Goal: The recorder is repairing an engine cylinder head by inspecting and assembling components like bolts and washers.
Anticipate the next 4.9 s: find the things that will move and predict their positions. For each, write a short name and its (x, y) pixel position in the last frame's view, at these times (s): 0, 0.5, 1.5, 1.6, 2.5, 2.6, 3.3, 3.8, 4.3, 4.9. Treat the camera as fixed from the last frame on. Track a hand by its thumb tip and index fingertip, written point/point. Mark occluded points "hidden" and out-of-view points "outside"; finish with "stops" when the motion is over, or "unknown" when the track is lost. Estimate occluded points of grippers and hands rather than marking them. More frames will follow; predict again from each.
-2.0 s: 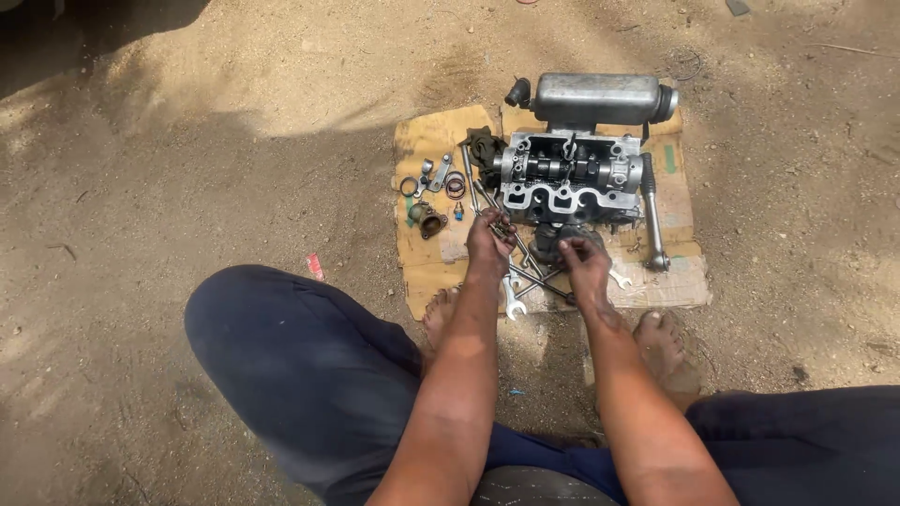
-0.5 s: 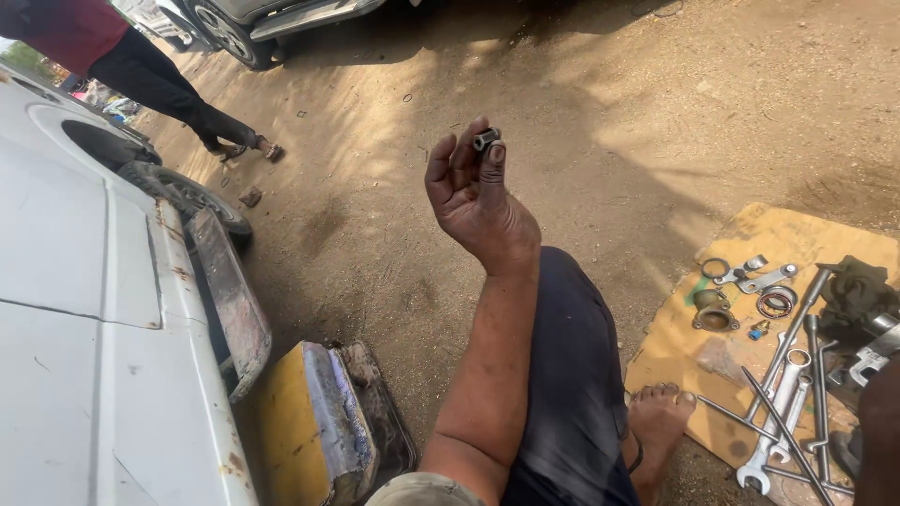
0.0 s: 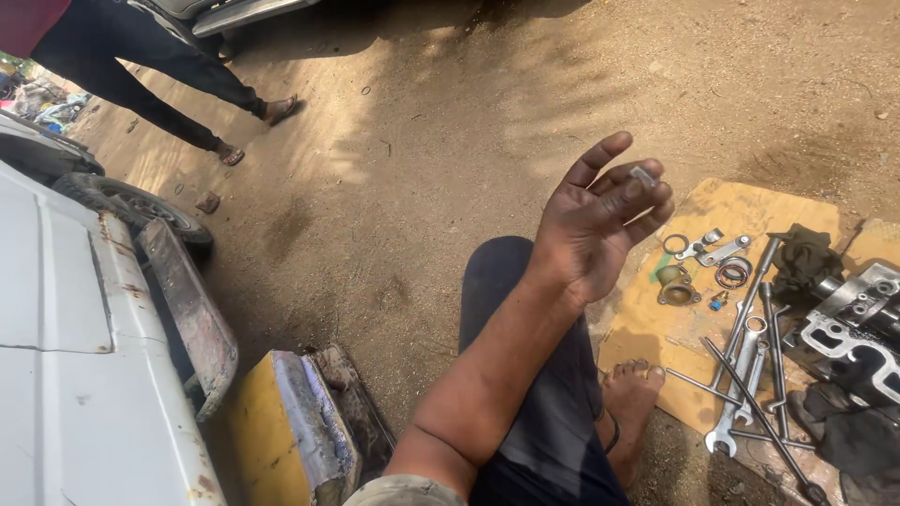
small metal socket: (643, 179) (887, 262) (864, 342) (857, 339) (858, 325) (856, 325) (854, 327) (846, 329) (845, 329) (841, 323)
left hand: (623, 190)/(613, 143) (898, 293)/outside (851, 348)/(872, 348) (847, 341)/(867, 343) (859, 335)/(882, 332) (856, 335)/(881, 332) (853, 340)/(864, 335) (838, 343)/(857, 335) (841, 342)/(863, 336) (836, 338)/(869, 329)

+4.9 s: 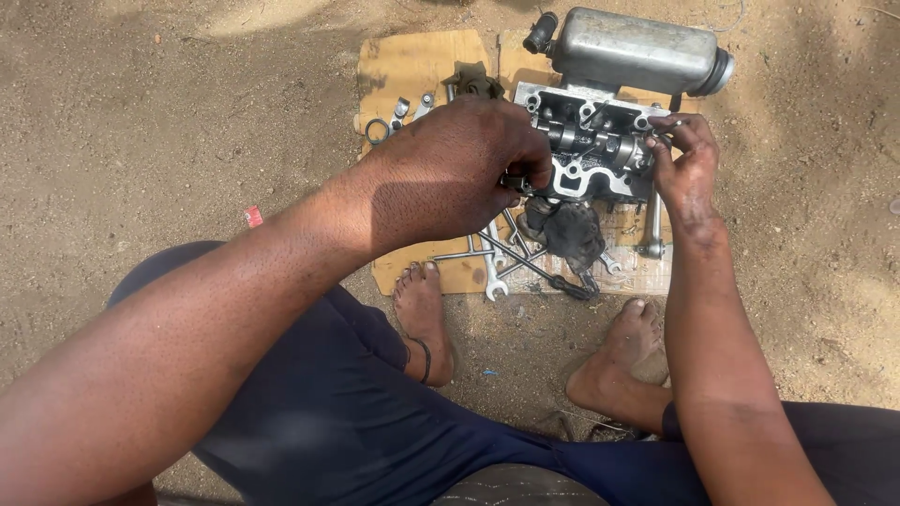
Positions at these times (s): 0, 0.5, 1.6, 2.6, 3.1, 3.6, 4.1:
small metal socket: (515, 183) (508, 185) (509, 188) (515, 174) (497, 193) hidden hidden
left hand: (519, 200)/(536, 178) (513, 194)/(528, 181) (517, 195)/(532, 181) (520, 187)/(544, 174) (504, 211)/(524, 193) (495, 213)/(515, 198) (515, 188)/(530, 173)
right hand: (646, 144)/(649, 125) (635, 147)/(654, 118) (638, 142)/(658, 123) (644, 129)/(655, 115) (627, 133)/(636, 122) (626, 138)/(637, 136) (643, 127)/(660, 118)

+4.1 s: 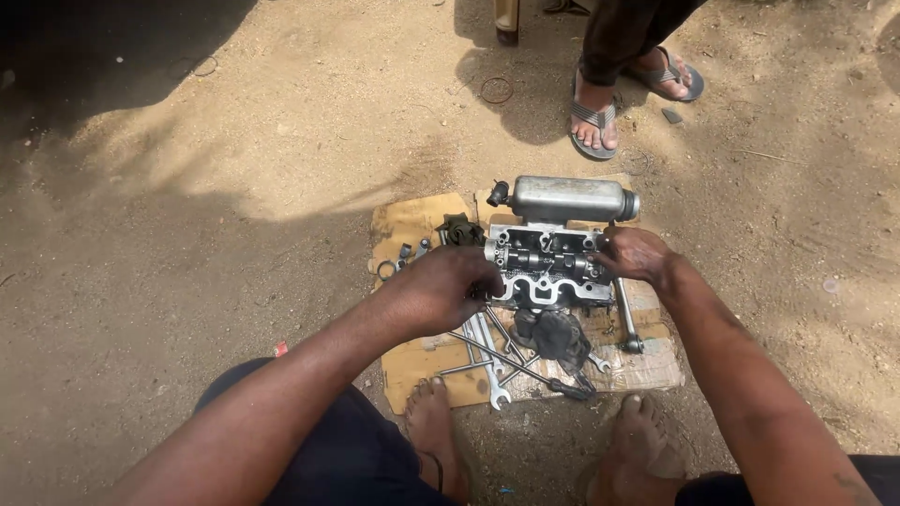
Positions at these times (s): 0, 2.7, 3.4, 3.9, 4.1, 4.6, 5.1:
left hand: (483, 304)/(492, 293) (514, 296)/(528, 258) (484, 306)/(489, 269) (480, 310)/(484, 276) (476, 309)/(482, 276) stops
right hand: (590, 260)/(603, 253) (661, 260)/(652, 259) (588, 283)/(586, 269) (576, 283)/(583, 262) (583, 284)/(575, 274) (574, 286)/(580, 273) (566, 286)/(578, 275)

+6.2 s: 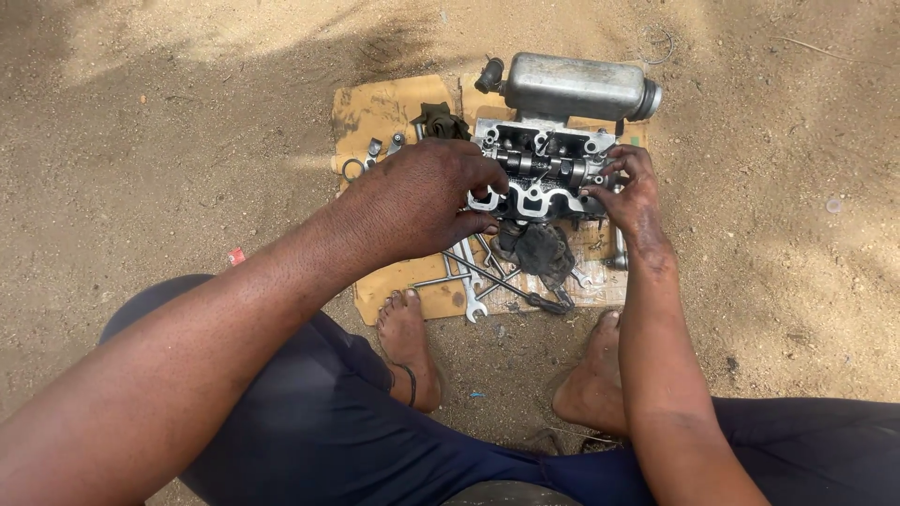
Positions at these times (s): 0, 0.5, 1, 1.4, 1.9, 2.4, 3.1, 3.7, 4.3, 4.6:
dark grey rag: (539, 250) (539, 250) (539, 250) (539, 250) (532, 246) (635, 231) (607, 205) (625, 175) (627, 186) (625, 223)
left hand: (490, 230)/(496, 191) (492, 231)/(498, 193) (491, 229)/(497, 193) (491, 228)/(494, 192) (499, 234)/(503, 195) (502, 232)/(502, 195) (501, 239)/(501, 189) (502, 236)/(502, 195) (515, 248)/(517, 203) (508, 247)/(505, 205)
right hand: (587, 190)/(600, 170) (589, 191)/(589, 176) (593, 192)/(594, 177) (595, 191)/(596, 165) (539, 249)/(555, 237) (671, 219)/(661, 211) (599, 216)/(603, 194) (610, 171)/(625, 146) (613, 207)/(620, 172) (606, 238)/(602, 219)

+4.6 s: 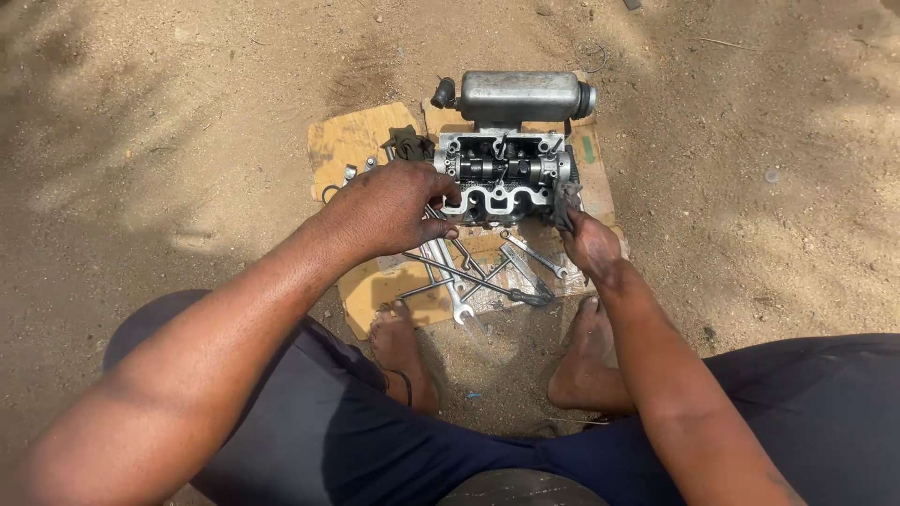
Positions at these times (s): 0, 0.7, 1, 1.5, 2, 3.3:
dark grey rag: (565, 205) (420, 161) (399, 131) (466, 145) (465, 148) (476, 164)
left hand: (458, 238)/(451, 203) (405, 150)/(408, 143) (373, 94)/(386, 113) (446, 193)/(461, 131) (445, 198)/(455, 172) (447, 201)/(452, 169)
right hand: (565, 227)/(559, 211) (397, 240)/(400, 170) (428, 304)/(417, 293) (619, 347)/(588, 330) (618, 355)/(584, 337) (631, 366)/(596, 337)

